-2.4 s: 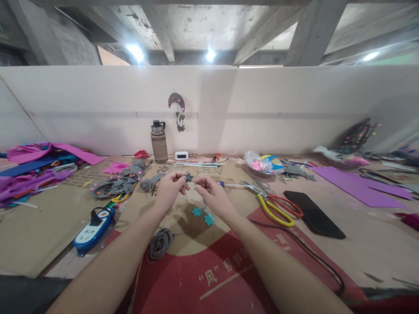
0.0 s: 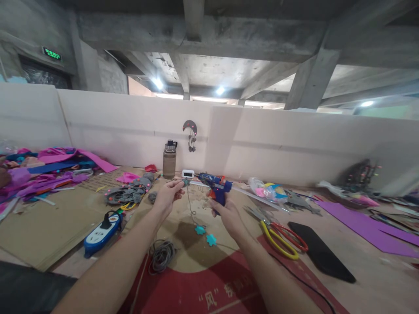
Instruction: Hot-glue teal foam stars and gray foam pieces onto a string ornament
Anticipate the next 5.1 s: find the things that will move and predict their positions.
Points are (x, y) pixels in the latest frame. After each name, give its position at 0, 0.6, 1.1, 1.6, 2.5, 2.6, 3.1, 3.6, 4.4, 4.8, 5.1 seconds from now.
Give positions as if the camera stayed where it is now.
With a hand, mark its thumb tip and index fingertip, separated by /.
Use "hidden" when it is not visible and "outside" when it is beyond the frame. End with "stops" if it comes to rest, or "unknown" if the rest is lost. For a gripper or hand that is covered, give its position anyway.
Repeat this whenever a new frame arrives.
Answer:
blue hot glue gun: (217, 185) (211, 189) (211, 190) (210, 191) (217, 203) (220, 204) (238, 208) stops
teal and gray foam star on string: (187, 181) (188, 182) (189, 184) (189, 184) (191, 183) (195, 185) (204, 192) (205, 195) (208, 199) stops
left hand: (185, 183)/(184, 183) (187, 183)/(185, 183) (188, 184)/(187, 184) (188, 184)/(187, 185) (190, 184)/(189, 183) (192, 186)/(192, 185) (202, 192)/(201, 193) (204, 194)/(203, 194) (207, 199)/(207, 199) stops
right hand: (212, 199)/(210, 195) (207, 202)/(207, 199) (208, 202)/(208, 200) (208, 203)/(207, 200) (221, 200)/(225, 199) (212, 196)/(216, 194) (207, 196)/(207, 196) (209, 194)/(209, 199) (210, 197)/(210, 199) (211, 196)/(211, 200) (208, 199)/(208, 202)

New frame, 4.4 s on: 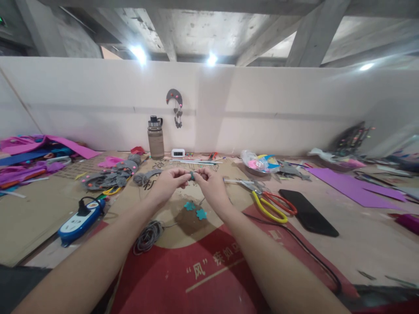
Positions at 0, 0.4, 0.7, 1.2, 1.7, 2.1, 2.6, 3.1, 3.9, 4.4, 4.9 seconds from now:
left hand: (191, 175)/(192, 176) (191, 175)/(193, 177) (191, 175)/(190, 178) (191, 176)/(193, 176) (188, 172)/(189, 179) (190, 178)/(190, 181) (189, 174)/(187, 175) (189, 174)/(187, 179) (190, 175)/(185, 176) (190, 175)/(183, 177) (194, 181)/(192, 177)

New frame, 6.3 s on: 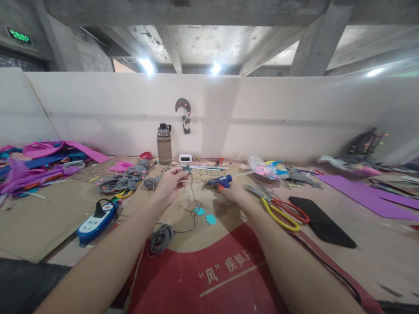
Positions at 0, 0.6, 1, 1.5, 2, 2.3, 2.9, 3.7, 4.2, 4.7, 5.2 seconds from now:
blue hot glue gun: (221, 182) (209, 167) (208, 168) (207, 169) (213, 167) (218, 173) (226, 186) hidden hidden hidden hidden
teal and gray foam star on string: (187, 169) (180, 165) (180, 165) (180, 165) (180, 165) (181, 166) (194, 174) (202, 180) (204, 182) stops
left hand: (189, 171)/(184, 172) (183, 168)/(177, 170) (185, 168)/(178, 170) (185, 168)/(178, 169) (182, 168)/(177, 167) (185, 169)/(179, 168) (195, 176)/(191, 175) (205, 183)/(204, 179) (208, 187)/(209, 183) (207, 187)/(207, 187) (209, 185)/(209, 187)
right hand: (221, 188)/(222, 188) (208, 180)/(207, 174) (207, 181)/(206, 172) (207, 182)/(206, 173) (209, 178)/(211, 175) (214, 181)/(216, 181) (198, 183)/(204, 175) (209, 175)/(209, 181) (208, 176)/(209, 183) (207, 176)/(209, 186) (210, 173)/(208, 185)

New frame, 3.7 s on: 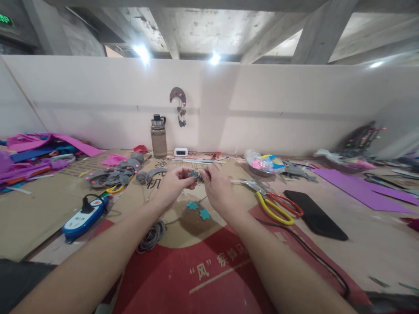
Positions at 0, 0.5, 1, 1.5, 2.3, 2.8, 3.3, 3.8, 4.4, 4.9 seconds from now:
left hand: (198, 177)/(197, 173) (201, 182)/(202, 178) (200, 182)/(200, 182) (202, 180)/(202, 182) (199, 178)/(199, 178) (197, 177)/(196, 178) (197, 175)/(197, 176) (198, 176)/(196, 177) (195, 172)/(198, 173) (190, 172)/(192, 172)
right hand: (202, 169)/(202, 175) (201, 171)/(203, 178) (200, 170)/(202, 181) (204, 167)/(201, 180) (202, 173)/(200, 179) (200, 177)/(196, 184) (201, 178)/(197, 181) (199, 179)/(196, 181) (202, 172)/(202, 175) (202, 174)/(203, 177)

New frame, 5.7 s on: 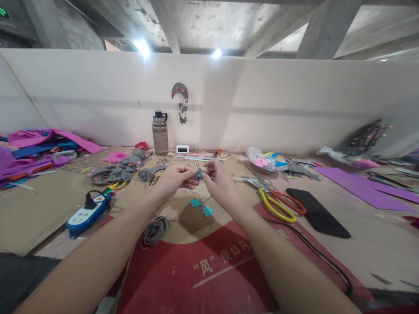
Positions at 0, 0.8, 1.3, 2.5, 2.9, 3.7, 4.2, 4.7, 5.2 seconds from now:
teal and gray foam star on string: (199, 174) (200, 173) (202, 174) (198, 190) stops
left hand: (199, 171)/(198, 175) (199, 169)/(201, 173) (184, 169)/(184, 173) (187, 168)/(185, 171) (187, 173)/(185, 173) (200, 178)/(198, 178) (198, 172)/(195, 179) (199, 173)/(198, 174) (201, 179)/(196, 182)
right hand: (204, 173)/(203, 168) (203, 171)/(205, 171) (203, 172)/(207, 177) (196, 190)/(197, 184) (201, 188)/(200, 188) (199, 175)/(202, 170) (197, 174)/(197, 172) (199, 172)/(197, 174) (200, 178)/(197, 175)

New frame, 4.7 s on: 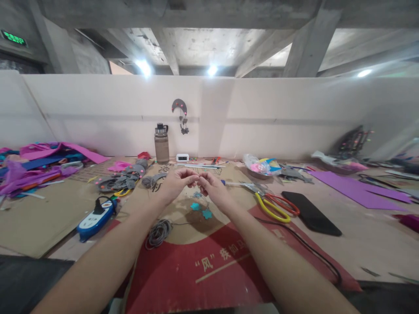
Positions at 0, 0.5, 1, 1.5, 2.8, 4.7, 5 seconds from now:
teal and gray foam star on string: (197, 194) (197, 194) (197, 194) (197, 194) (197, 182) (193, 171) (191, 172)
left hand: (199, 177)/(198, 179) (201, 183)/(197, 186) (201, 182)/(196, 186) (190, 176)/(191, 179) (198, 180)/(197, 185) (192, 172)/(191, 173) (190, 171)/(188, 172)
right hand: (199, 177)/(197, 179) (200, 183)/(198, 180) (199, 181)/(197, 180) (208, 181)/(202, 180) (202, 186)/(201, 188) (216, 185)/(221, 187) unknown

